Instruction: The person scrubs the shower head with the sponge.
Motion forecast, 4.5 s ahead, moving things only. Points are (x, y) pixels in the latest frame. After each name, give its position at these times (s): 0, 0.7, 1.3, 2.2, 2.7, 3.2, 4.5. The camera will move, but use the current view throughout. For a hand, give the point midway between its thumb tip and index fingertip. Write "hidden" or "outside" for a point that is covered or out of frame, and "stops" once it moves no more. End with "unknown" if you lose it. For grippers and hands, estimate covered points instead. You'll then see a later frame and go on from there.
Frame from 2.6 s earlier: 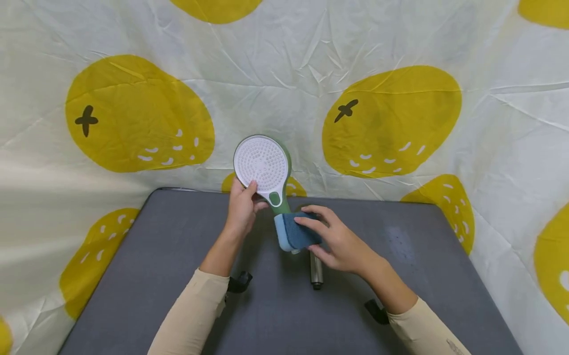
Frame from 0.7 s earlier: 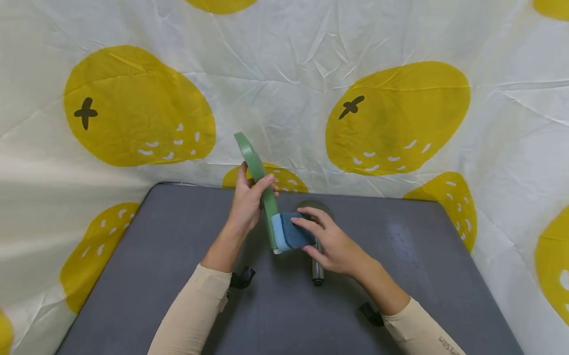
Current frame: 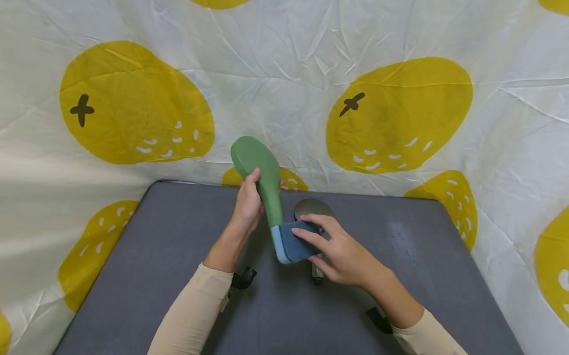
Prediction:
green shower head with white face: (266, 178) (274, 180) (281, 187) (278, 179) (281, 183) (279, 191) (264, 222)
blue sponge: (295, 242) (298, 218) (307, 195) (301, 238) (306, 205) (325, 196) (367, 218)
left hand: (267, 167) (276, 173) (282, 180) (272, 172) (276, 174) (275, 185) (256, 211)
right hand: (307, 247) (307, 222) (315, 200) (309, 242) (314, 211) (332, 203) (376, 224)

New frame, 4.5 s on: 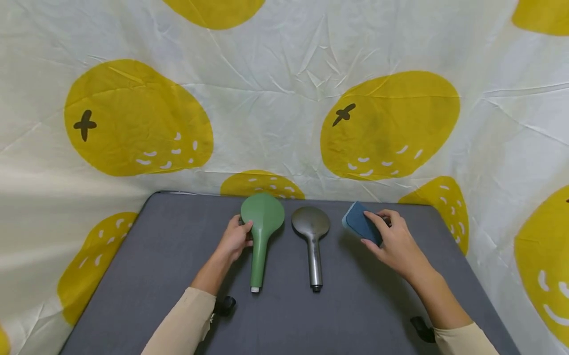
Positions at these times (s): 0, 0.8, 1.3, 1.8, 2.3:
blue sponge: (362, 223) (367, 224) (371, 227) (372, 229) (373, 232)
right hand: (371, 229) (376, 228) (380, 232) (381, 232) (383, 235)

